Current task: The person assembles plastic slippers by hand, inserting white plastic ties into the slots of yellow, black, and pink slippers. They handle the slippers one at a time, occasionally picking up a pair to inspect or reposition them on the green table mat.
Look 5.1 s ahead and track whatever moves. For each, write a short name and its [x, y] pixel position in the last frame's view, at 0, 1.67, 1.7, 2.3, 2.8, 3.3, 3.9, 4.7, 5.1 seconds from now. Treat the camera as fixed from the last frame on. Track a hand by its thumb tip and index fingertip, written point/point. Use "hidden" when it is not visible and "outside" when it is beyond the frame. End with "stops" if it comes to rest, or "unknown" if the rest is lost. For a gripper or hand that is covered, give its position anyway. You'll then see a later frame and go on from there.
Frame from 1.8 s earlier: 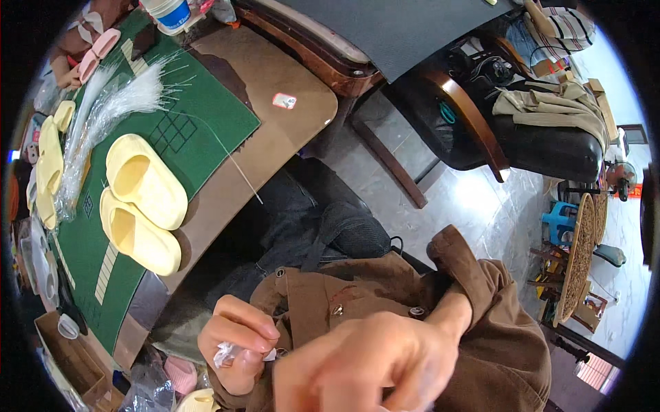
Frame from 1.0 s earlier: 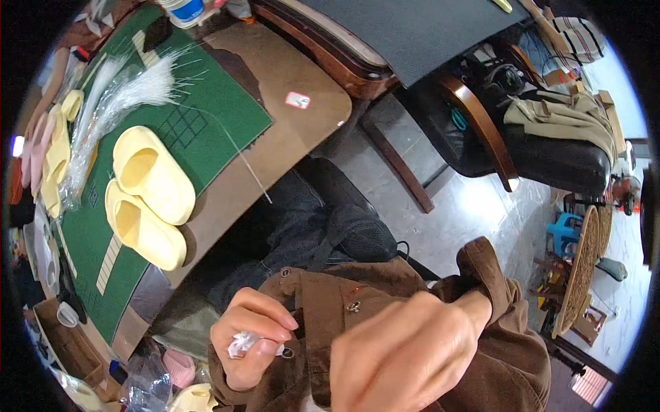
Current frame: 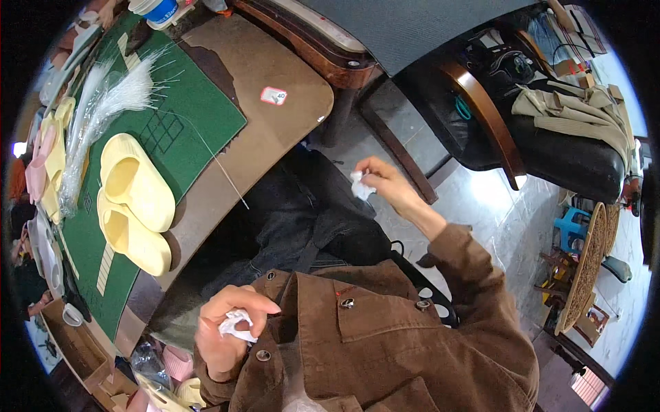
crumpled white tissue: [361, 185] [308, 263] [308, 263] hidden hidden hidden hidden hidden hidden
left hand: [182, 315]/[270, 306] [284, 268]/[291, 262] [285, 270]/[292, 265] [323, 260]/[325, 248] [314, 256]/[312, 251] [313, 267]/[314, 251] [306, 260]/[304, 250] [304, 269]/[298, 262] [307, 290]/[309, 281]
right hand: [357, 182]/[353, 176] [311, 269]/[308, 258] [318, 274]/[313, 262] [338, 272]/[333, 263] [329, 274]/[320, 266] [331, 270]/[327, 263] [318, 245]/[313, 227] [322, 248]/[313, 240] [325, 252]/[311, 245]

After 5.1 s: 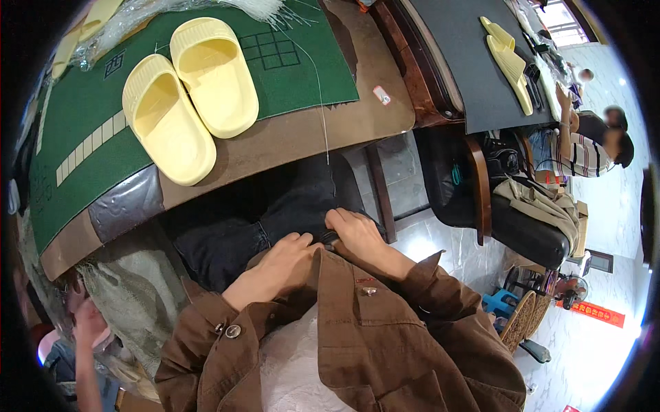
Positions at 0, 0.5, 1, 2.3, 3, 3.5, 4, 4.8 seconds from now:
pair of yellow slippers with size sticker: [507, 62] [507, 62] [507, 62] [507, 62] [507, 62] [502, 63] [486, 50] [453, 49]
left hand: [310, 267]/[315, 258] [317, 265]/[319, 258] [312, 264]/[315, 255] [313, 260]/[319, 251] [317, 216]/[314, 212] [312, 237]/[311, 231] [313, 249]/[323, 241] [293, 238]/[307, 223]
right hand: [338, 237]/[335, 225] [326, 236]/[328, 224] [328, 239]/[329, 224] [336, 236]/[336, 228] [410, 150]/[408, 145] [494, 64]/[504, 67] [464, 64]/[468, 61] [469, 51]/[464, 34]

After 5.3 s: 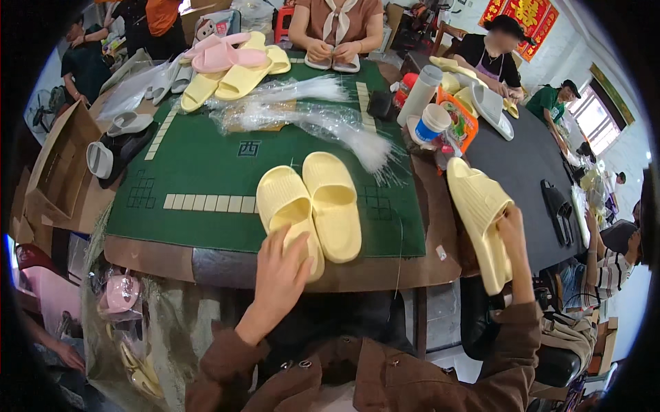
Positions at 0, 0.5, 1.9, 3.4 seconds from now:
pair of yellow slippers: [309, 212] [295, 213] [121, 201] [124, 205]
pair of yellow slippers with size sticker: [481, 220] [361, 243] [322, 242] [322, 242]
single white plastic tie: [400, 245] hidden [394, 219] hidden
left hand: [307, 260]/[305, 234] [310, 239]/[303, 211] [121, 212]/[117, 199] [327, 183]/[324, 181]
right hand: [492, 211]/[490, 206] [372, 238]/[367, 230] [396, 217]/[400, 215] [344, 184]/[341, 181]

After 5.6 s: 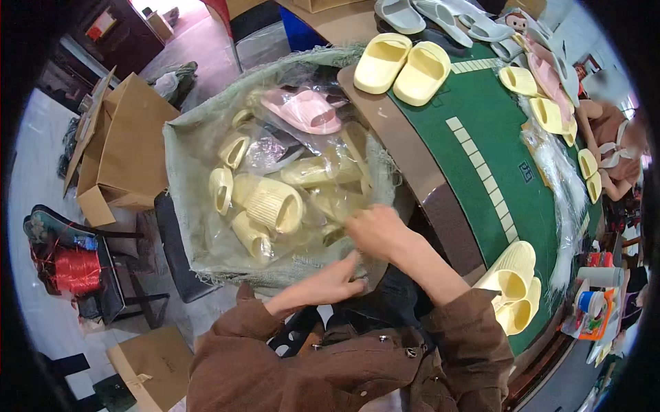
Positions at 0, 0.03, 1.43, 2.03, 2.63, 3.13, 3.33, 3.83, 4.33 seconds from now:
grey-green woven sack: [276, 175] [277, 177] [286, 186] [287, 185] [292, 179] [289, 186] [288, 179] [286, 173] [267, 194]
yellow slippers in clear bag: [256, 209] [256, 209] [277, 199] [284, 201] [302, 190] stops
left hand: [365, 284]/[363, 249] [365, 285]/[363, 251] [325, 260]/[344, 247] [330, 256]/[332, 250] [338, 145]/[333, 132] [333, 234]/[335, 222] [327, 219]/[328, 211] [322, 239]/[321, 234] [302, 243]/[302, 239]
right hand: [365, 239]/[364, 234] [369, 240]/[372, 238] [374, 295]/[377, 292] [385, 309]/[388, 303] [397, 304]/[400, 298] [391, 317]/[394, 308] [390, 312]/[394, 303] [364, 299]/[367, 291] [355, 268]/[392, 247]

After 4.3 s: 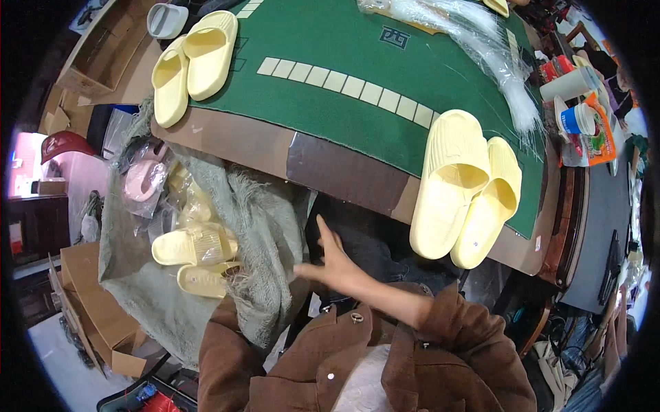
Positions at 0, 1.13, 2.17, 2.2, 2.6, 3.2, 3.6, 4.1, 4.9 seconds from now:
grey-green woven sack: [204, 247] [198, 233] [195, 235] [195, 236] [195, 237] [186, 231] [154, 243] [134, 245] [152, 265]
pink slippers in clear bag: [144, 177] [144, 177] [144, 177] [144, 177] [144, 177] [144, 177] [144, 177] [137, 183] [247, 265]
yellow slippers in clear bag: [198, 259] [198, 259] [213, 254] [216, 257] [203, 267] [203, 267] [203, 267] [203, 267] hidden
left hand: [263, 260]/[261, 256] [260, 255]/[258, 252] [195, 234]/[179, 219] [208, 237]/[191, 218] [271, 262]/[277, 243] [282, 257]/[281, 248] [278, 267]/[277, 261] [321, 296]/[301, 267] [320, 332]/[321, 318]
right hand: [294, 270]/[321, 217] [266, 268]/[267, 268] [298, 237]/[293, 237] [297, 235]/[292, 236] [298, 246]/[292, 241] [315, 265]/[315, 264] [262, 278]/[262, 261] [177, 192]/[144, 183] [290, 261]/[289, 260]

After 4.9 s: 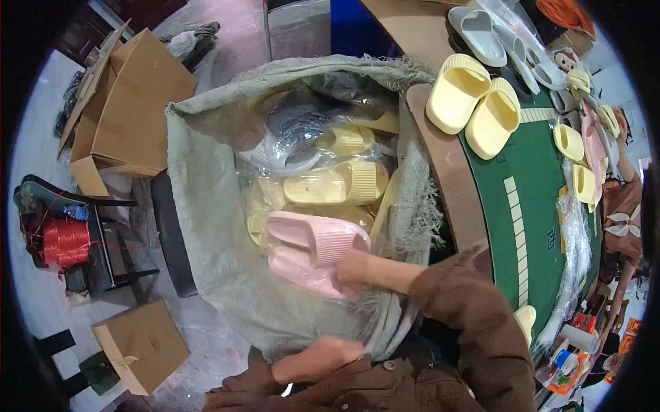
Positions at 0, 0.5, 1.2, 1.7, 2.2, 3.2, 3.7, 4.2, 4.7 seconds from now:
pair of yellow slippers with size sticker: [525, 323] [525, 323] [525, 323] [525, 323] [525, 323] [525, 323] [525, 323] [504, 356] [496, 350]
grey-green woven sack: [299, 201] [302, 214] [320, 194] [320, 193] [384, 211] [376, 228] [443, 276] stops
pink slippers in clear bag: [316, 253] [315, 242] [337, 244] [344, 230] [325, 220] [323, 200] [406, 259] stops
left hand: [348, 362]/[358, 354] [358, 372]/[383, 355] [338, 345]/[359, 319] [341, 269]/[333, 266] [332, 259]/[367, 240] [335, 234]/[358, 203] [448, 286]/[453, 280] [501, 362]/[522, 357] [496, 357]/[514, 357]
right hand: [345, 282]/[343, 279] [335, 271]/[316, 270] [354, 283]/[342, 278] [340, 289]/[344, 281] [426, 282]/[430, 278] [415, 298]/[417, 277] [475, 388]/[482, 376] [524, 368]/[527, 365] [535, 338]/[535, 336]

